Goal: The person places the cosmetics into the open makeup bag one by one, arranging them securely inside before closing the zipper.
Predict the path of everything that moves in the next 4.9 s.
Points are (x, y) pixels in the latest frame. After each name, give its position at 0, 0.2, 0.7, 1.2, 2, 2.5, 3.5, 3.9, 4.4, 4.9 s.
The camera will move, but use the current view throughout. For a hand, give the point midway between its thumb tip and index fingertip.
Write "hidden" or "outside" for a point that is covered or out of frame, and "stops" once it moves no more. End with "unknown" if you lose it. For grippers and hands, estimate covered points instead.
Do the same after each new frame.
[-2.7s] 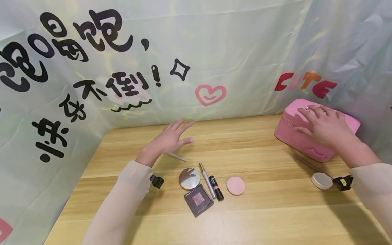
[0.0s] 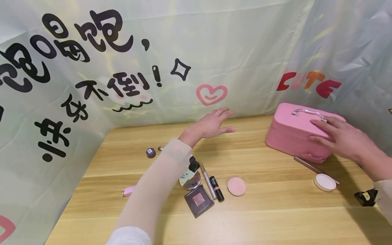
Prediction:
pink makeup bag: (304, 132) (302, 132) (301, 133) (293, 134) (286, 136) (285, 136) (268, 137) (260, 138) (249, 139) (238, 140)
left hand: (239, 121) (244, 121) (257, 123) (267, 124) (277, 132) (279, 133) (260, 134) (252, 136) (241, 138) (231, 139)
right hand: (317, 130) (315, 132) (315, 134) (307, 137) (305, 140) (307, 141) (286, 140) (278, 140) (266, 141) (255, 141)

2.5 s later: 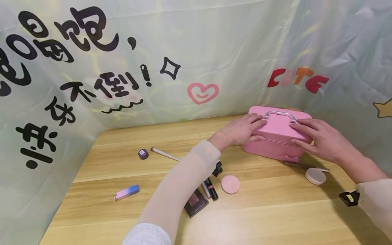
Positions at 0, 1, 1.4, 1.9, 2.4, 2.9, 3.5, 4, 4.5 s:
pink makeup bag: (276, 133) (260, 135) (251, 135) (241, 137) (230, 138) (219, 140) (209, 143) (204, 145) (202, 146)
left hand: (270, 130) (252, 132) (244, 134) (233, 136) (223, 137) (211, 141) (201, 145) (195, 148) (193, 150)
right hand: (298, 137) (277, 137) (269, 138) (258, 138) (247, 139) (235, 141) (224, 144) (218, 146) (217, 148)

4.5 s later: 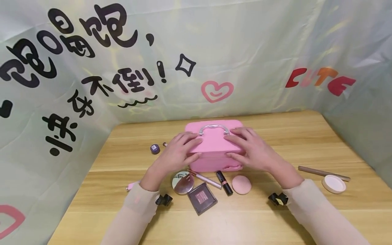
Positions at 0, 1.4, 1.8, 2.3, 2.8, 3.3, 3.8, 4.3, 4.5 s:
left hand: (205, 148) (206, 146) (205, 145) (204, 143) (203, 144) (200, 137) (213, 148) (219, 154) (215, 154)
right hand: (230, 147) (239, 146) (239, 146) (238, 146) (238, 148) (239, 149) (236, 149) (234, 150) (231, 152)

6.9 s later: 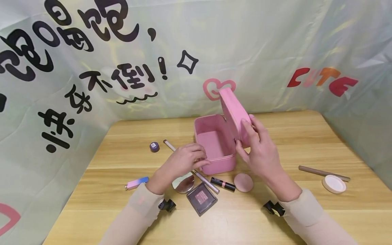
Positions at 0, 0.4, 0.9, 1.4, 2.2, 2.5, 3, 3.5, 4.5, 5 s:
left hand: (211, 163) (206, 160) (204, 159) (204, 157) (197, 163) (194, 170) (202, 190) (203, 200) stops
right hand: (246, 130) (254, 126) (260, 125) stops

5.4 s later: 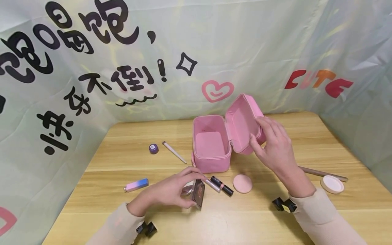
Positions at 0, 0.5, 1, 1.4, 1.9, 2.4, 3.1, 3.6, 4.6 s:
dark square eyeshadow palette: (198, 193) (197, 195) (194, 182) (194, 164) (197, 148) (204, 139) (214, 143) (218, 149) (212, 152)
left hand: (204, 193) (205, 197) (203, 183) (199, 164) (203, 148) (212, 139) (222, 142) (224, 151) (223, 140)

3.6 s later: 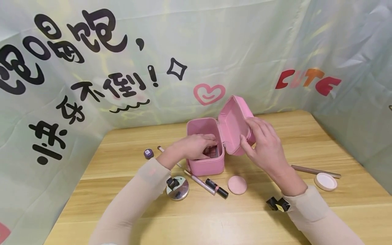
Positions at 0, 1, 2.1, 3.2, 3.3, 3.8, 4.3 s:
left hand: (217, 152) (216, 142) (192, 160) (185, 176) (185, 177) (187, 185) (186, 191)

